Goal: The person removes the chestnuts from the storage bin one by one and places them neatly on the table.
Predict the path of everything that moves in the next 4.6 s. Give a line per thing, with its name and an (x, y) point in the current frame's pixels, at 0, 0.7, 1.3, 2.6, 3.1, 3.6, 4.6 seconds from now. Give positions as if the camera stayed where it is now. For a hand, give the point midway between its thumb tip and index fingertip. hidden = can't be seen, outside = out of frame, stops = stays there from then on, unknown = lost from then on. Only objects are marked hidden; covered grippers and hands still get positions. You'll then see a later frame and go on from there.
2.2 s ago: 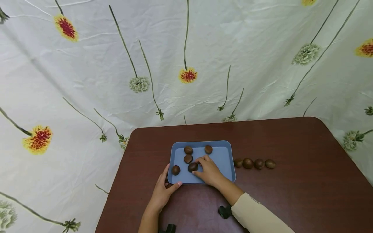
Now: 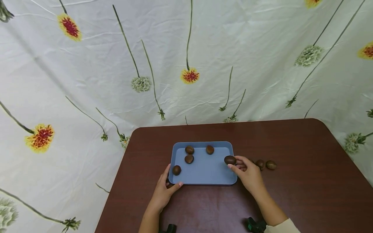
brown chestnut: (230, 160) (244, 172) (242, 175) stops
right hand: (223, 160) (237, 172) (235, 177) (239, 172) (228, 167) (212, 157) (203, 148)

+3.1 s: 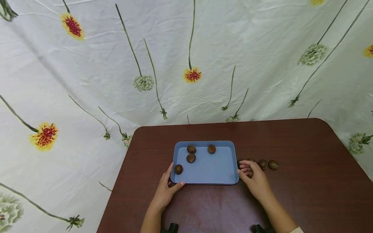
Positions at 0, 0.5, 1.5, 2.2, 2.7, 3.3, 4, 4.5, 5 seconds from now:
brown chestnut: (212, 149) (212, 149) (212, 149) (211, 150) (213, 152) (213, 151) (217, 145) (228, 147) (242, 157)
right hand: (230, 166) (214, 156) (205, 147) (202, 151) (202, 153) (203, 150) (208, 142) (220, 146) (232, 156)

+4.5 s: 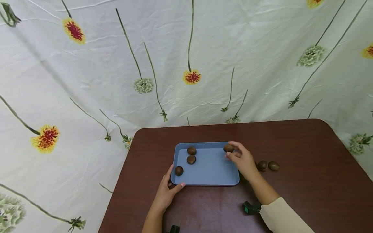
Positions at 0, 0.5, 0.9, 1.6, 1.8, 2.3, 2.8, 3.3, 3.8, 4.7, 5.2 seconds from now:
brown chestnut: (228, 148) (242, 158) (252, 167) (255, 175) stops
right hand: (220, 147) (232, 157) (242, 166) (245, 174) (246, 175) (247, 175) (248, 175) (249, 173) (245, 169) (210, 175) (193, 172)

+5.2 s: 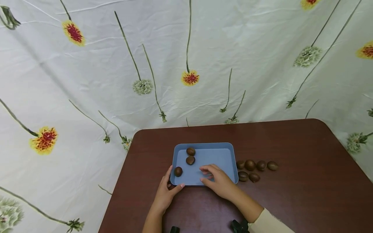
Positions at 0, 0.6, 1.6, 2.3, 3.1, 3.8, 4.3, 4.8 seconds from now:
brown chestnut: (178, 172) (178, 172) (178, 172) (178, 175) (180, 168) (204, 164) (228, 169) (255, 174)
right hand: (192, 173) (184, 172) (173, 172) (171, 175) (173, 169) (196, 166) (220, 171) (248, 176)

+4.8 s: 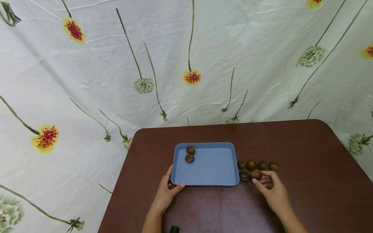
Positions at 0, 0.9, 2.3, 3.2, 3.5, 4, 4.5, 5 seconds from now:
brown chestnut: (256, 175) (267, 176) stops
right hand: (249, 176) (259, 177) (263, 177) (245, 174) (234, 175) (219, 173) (204, 167) (189, 164)

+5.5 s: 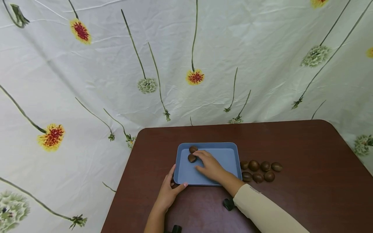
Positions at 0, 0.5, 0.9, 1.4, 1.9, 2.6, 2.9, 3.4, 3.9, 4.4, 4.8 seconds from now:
brown chestnut: (192, 158) (192, 159) (194, 163) (195, 160) (203, 157) (221, 162) (234, 165) (259, 170) (275, 175) (283, 177) (282, 178)
right hand: (186, 159) (183, 160) (184, 163) (186, 160) (193, 156) (212, 162) (226, 164) (250, 168) (265, 173) (276, 175) (274, 175)

